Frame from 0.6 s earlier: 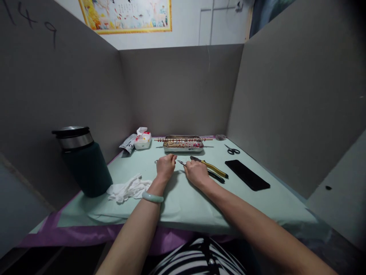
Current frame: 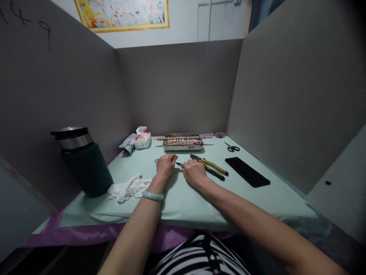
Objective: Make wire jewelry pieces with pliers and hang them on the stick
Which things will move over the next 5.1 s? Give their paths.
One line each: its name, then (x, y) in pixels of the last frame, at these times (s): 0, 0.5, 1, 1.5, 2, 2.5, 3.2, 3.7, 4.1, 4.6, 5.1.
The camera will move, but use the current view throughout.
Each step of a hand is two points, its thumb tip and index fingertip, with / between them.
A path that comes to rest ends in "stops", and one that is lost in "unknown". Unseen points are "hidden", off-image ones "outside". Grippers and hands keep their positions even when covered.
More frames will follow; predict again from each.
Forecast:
black-handled needle-nose pliers: (182, 166) (188, 158) (185, 159) hidden hidden hidden (196, 165) (196, 161) (196, 158) (188, 161) (187, 162)
thin silver wire piece: hidden (174, 153) (175, 153) (175, 154) (168, 156) (176, 165) hidden hidden hidden hidden hidden
thin silver wire piece: hidden hidden hidden (186, 164) (185, 167) (184, 165) (185, 166) (186, 163) (183, 161) (178, 156) (177, 158)
left hand: (177, 157)/(177, 161) (172, 150)/(172, 154) (171, 150)/(173, 153) (173, 152)/(173, 154) (164, 147)/(166, 150) (172, 152)/(172, 153) (178, 163)/(180, 163) (183, 174)/(186, 169) (182, 159)/(183, 159) (177, 153)/(179, 155) (178, 154)/(181, 155)
right hand: (184, 168)/(186, 168) (188, 161)/(191, 161) (184, 160)/(185, 166) (190, 163)/(193, 163) (185, 166)/(185, 166) (189, 161)/(189, 162) (195, 167)/(197, 162) unknown

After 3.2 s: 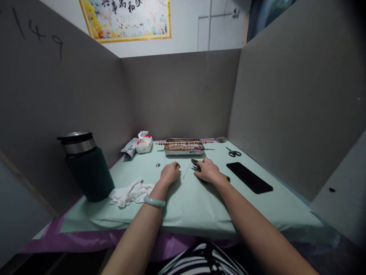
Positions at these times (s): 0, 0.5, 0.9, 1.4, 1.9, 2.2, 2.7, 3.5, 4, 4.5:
black-handled needle-nose pliers: (197, 170) (197, 166) (197, 163) (189, 166) (188, 167) stops
thin silver wire piece: (186, 171) (187, 168) (184, 166) (180, 160) (178, 163) (178, 163) (178, 163) stops
left hand: (179, 167)/(181, 168) (184, 179)/(187, 174) (183, 164)/(185, 164) (178, 158)/(180, 160) (180, 158)/(182, 160) (180, 157)/(182, 158) (180, 158)/(182, 158) (177, 158)/(179, 160) stops

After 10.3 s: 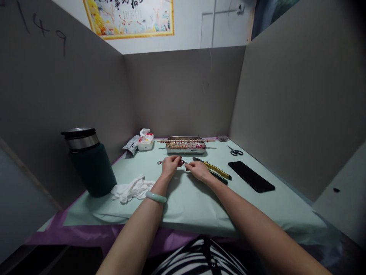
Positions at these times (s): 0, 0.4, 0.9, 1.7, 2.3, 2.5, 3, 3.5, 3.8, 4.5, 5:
black-handled needle-nose pliers: (188, 165) (187, 165) (186, 167) (190, 178) stops
thin silver wire piece: (181, 160) (180, 159) (177, 157) (187, 160) (186, 161) (187, 160) (187, 162) (186, 162) (187, 162) (189, 160) (189, 161)
left hand: (180, 157)/(182, 159) (180, 157)/(181, 158) (177, 157)/(178, 156) (188, 162)/(186, 161) (186, 160)/(185, 160) (186, 161)/(185, 161) (178, 161)/(179, 162) (178, 166)/(177, 166) (177, 167)/(178, 165) (185, 161)/(183, 160) (185, 160)/(183, 160)
right hand: (186, 165)/(187, 171) (185, 165)/(186, 171) (185, 168)/(187, 171) (187, 162)/(188, 162) (189, 161)/(187, 162) (188, 161)/(187, 162) (194, 157)/(195, 157) (193, 159)/(193, 159) (192, 160)/(193, 159) stops

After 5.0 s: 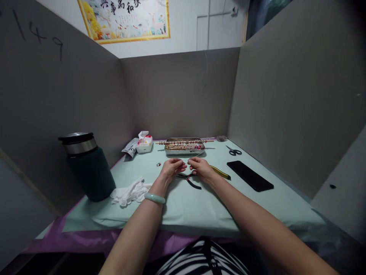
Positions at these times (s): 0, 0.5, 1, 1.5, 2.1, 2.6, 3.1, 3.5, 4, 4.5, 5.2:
left hand: (184, 162)/(182, 161) (186, 163)/(183, 163) (185, 162)/(182, 162) (185, 162)/(182, 162) (186, 162)/(184, 162) (184, 160)/(183, 160) (182, 160)/(184, 159) (183, 161)/(187, 163) (191, 168)/(189, 167) (189, 166)/(187, 166) (188, 165)/(187, 166)

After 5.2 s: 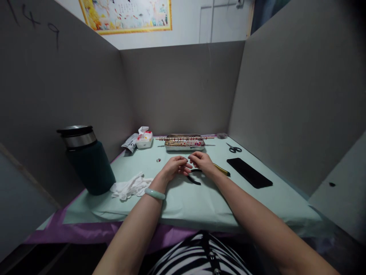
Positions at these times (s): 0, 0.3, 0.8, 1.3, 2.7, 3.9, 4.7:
thin silver wire piece: (186, 161) (186, 161) (184, 168) (185, 164) (186, 160) (186, 159) (184, 157)
right hand: (190, 156)/(190, 160) (190, 155)/(191, 159) (189, 157)/(190, 161) (189, 156)/(191, 160) (190, 157)/(191, 160) (189, 156)/(190, 160) (186, 162)/(188, 168)

